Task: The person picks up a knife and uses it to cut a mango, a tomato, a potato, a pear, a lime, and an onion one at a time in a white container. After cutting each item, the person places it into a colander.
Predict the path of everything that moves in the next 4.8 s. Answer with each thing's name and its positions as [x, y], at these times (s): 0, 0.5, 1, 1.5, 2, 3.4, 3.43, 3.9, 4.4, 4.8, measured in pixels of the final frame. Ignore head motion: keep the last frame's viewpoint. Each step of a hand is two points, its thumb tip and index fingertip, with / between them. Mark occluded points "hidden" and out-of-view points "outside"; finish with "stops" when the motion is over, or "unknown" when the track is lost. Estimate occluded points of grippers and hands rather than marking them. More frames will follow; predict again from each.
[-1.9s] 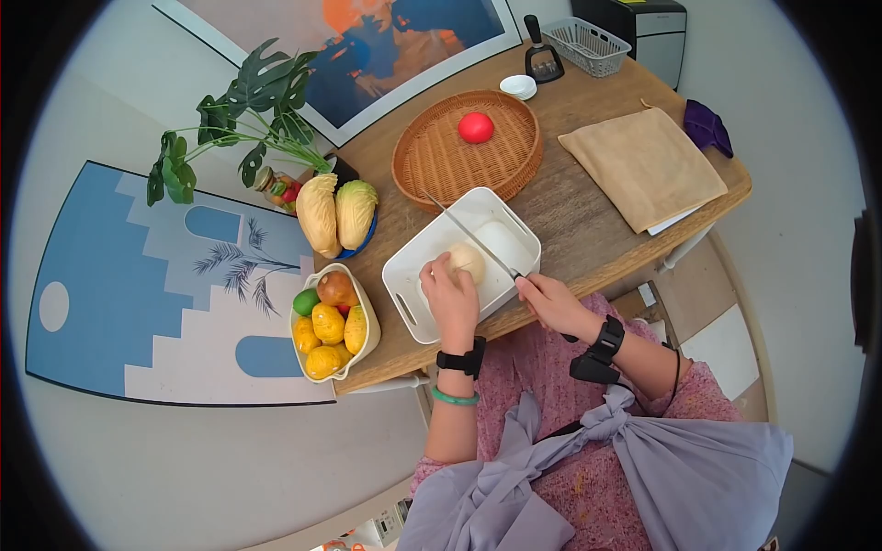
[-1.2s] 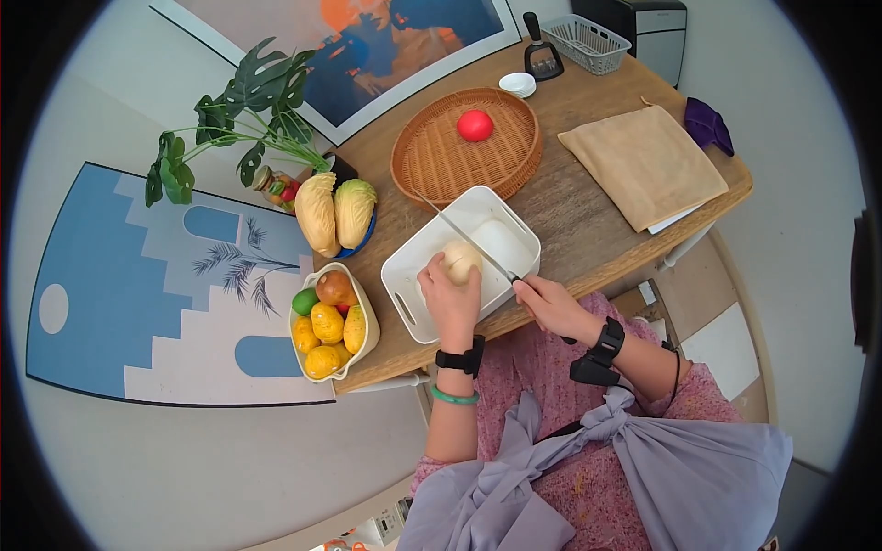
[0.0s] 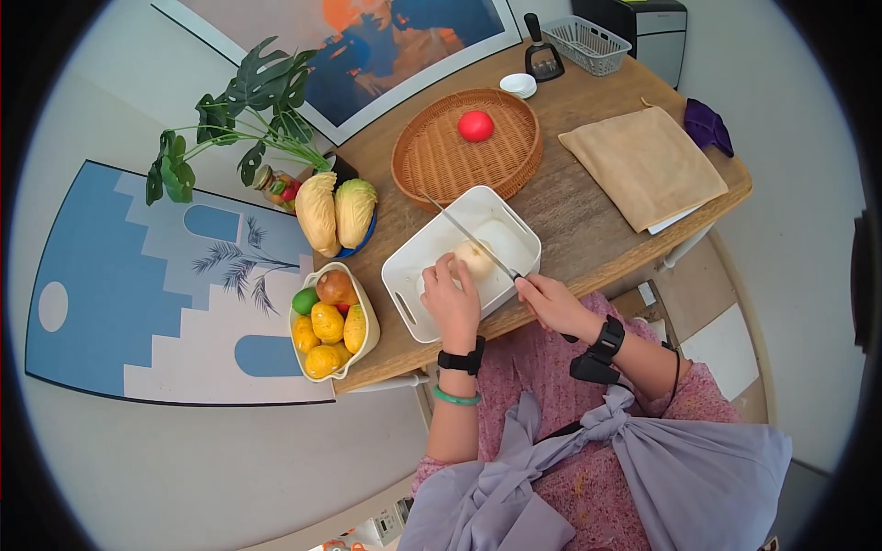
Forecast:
kitchen knife with black handle: [496, 259] [495, 255] [498, 252] [498, 254] [508, 242] [571, 178] [572, 178] [572, 187] stops
white onion: [474, 260] [471, 260] [464, 262] [462, 264] [342, 316] [330, 335] stops
red tomato: [475, 125] [475, 125] [475, 125] [475, 125] [475, 125] [475, 125] [475, 125] [478, 125] [478, 139] [445, 145]
left hand: [463, 265]/[452, 257] [461, 266]/[443, 256] [475, 270]/[449, 256] [477, 275]/[438, 252] [359, 324]/[321, 302] [466, 152]/[448, 122] [469, 148]/[451, 117] [486, 138]/[473, 104] [490, 150]/[468, 119] [464, 155]/[441, 120]
right hand: [519, 280]/[523, 299] [519, 279]/[524, 298] [521, 274]/[527, 297] [523, 276]/[525, 297] [537, 269]/[536, 292] [589, 204]/[580, 224] [590, 204]/[581, 224] [587, 209]/[581, 229] stops

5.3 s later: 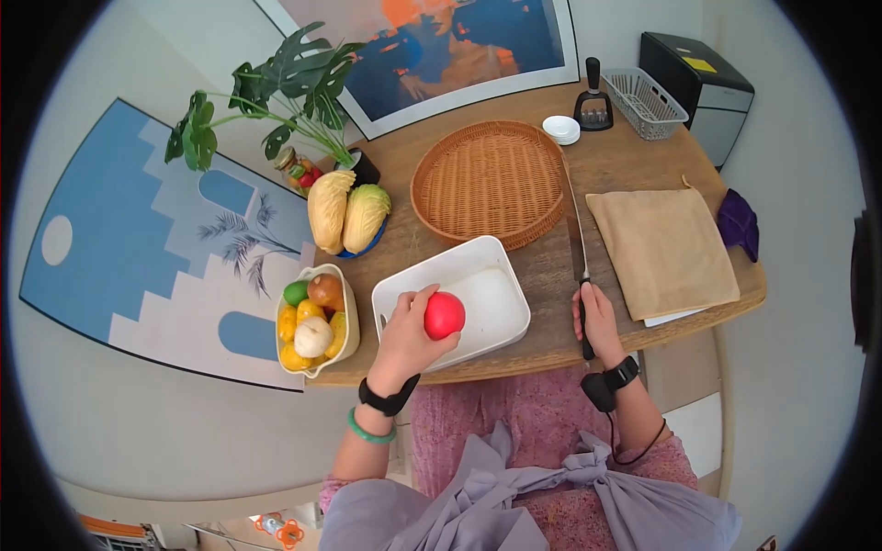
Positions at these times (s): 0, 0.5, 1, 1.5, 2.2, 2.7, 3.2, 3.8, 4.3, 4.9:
kitchen knife with black handle: [579, 258] [569, 262] [483, 306] [486, 319] stops
red tomato: [442, 315] [464, 315] [462, 313] [457, 313] [456, 316] [460, 317] [454, 308] stops
left hand: [455, 336]/[435, 286] [472, 335]/[454, 293] [470, 332]/[447, 296] [463, 328]/[441, 300] stops
right hand: [585, 284]/[575, 301] [581, 288]/[571, 309] [503, 333]/[503, 353] [502, 340]/[506, 361] unknown

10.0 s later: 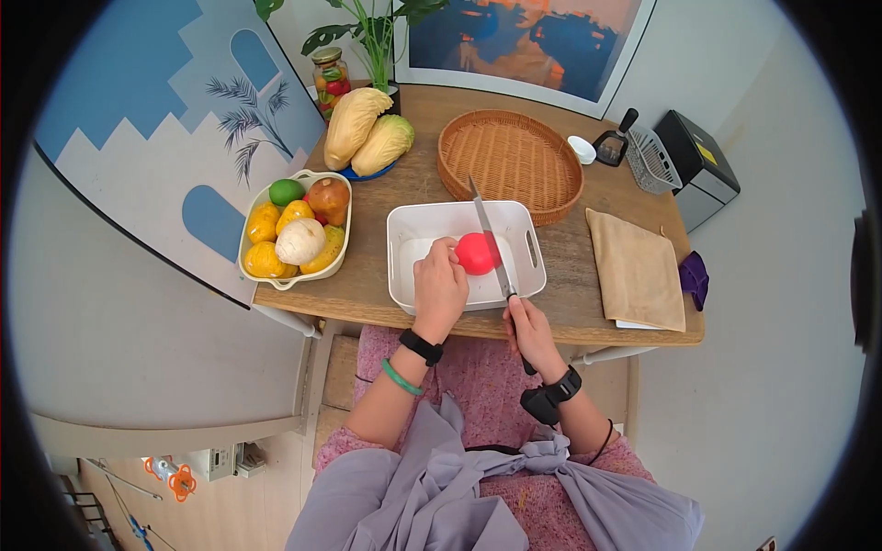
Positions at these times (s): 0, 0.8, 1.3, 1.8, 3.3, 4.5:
left hand: [454, 265]/[455, 245] [464, 269]/[463, 234] [491, 272]/[495, 249] [478, 277]/[471, 249] [473, 265]/[459, 244] [475, 271]/[461, 241]

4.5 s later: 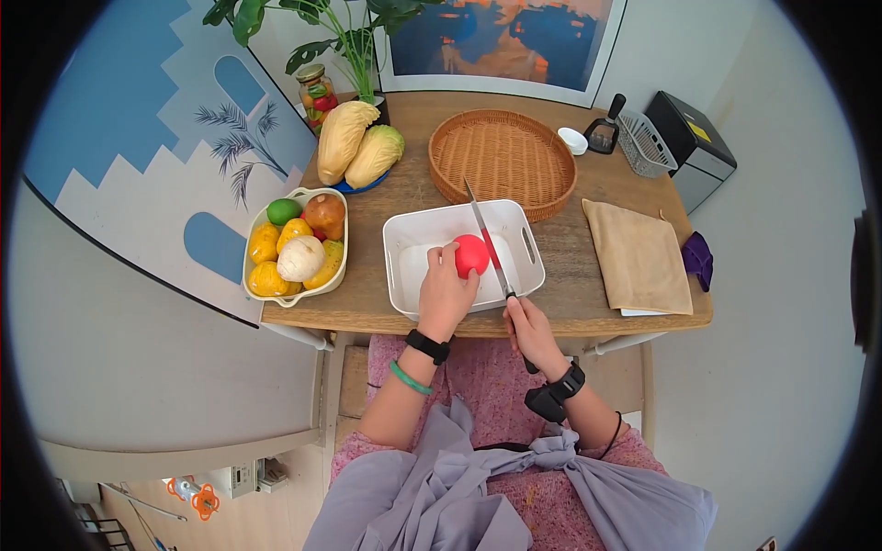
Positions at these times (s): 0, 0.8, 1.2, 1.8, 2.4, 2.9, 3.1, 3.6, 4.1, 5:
kitchen knife with black handle: hidden [499, 273] [497, 272] [493, 274] [493, 272] [482, 274] [481, 274] [474, 278] stops
left hand: [473, 272]/[457, 245] [471, 273]/[456, 246] [470, 273]/[455, 242] [454, 267]/[443, 234] [453, 267]/[444, 235] [446, 258]/[431, 229] [439, 255]/[433, 229] [406, 235]/[406, 254] [413, 236]/[412, 259] [415, 236]/[415, 261]

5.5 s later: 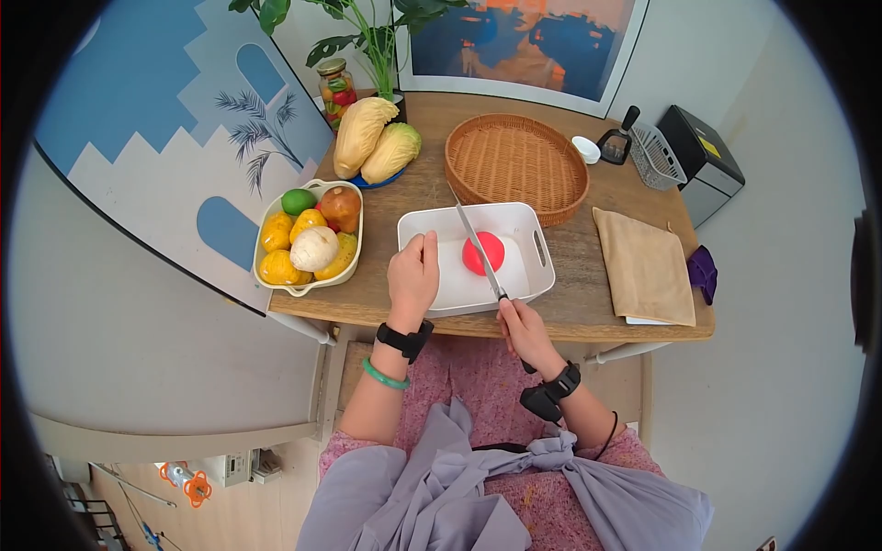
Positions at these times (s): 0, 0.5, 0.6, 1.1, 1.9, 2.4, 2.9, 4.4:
kitchen knife with black handle: [492, 275] [494, 276] [498, 275] [504, 274] stops
right hand: [505, 299]/[499, 321] [508, 300]/[502, 321] [508, 301]/[503, 322] [516, 296]/[509, 318] [519, 295]/[513, 318] [523, 294]/[517, 316] [524, 293]/[517, 315] [516, 298]/[509, 312]

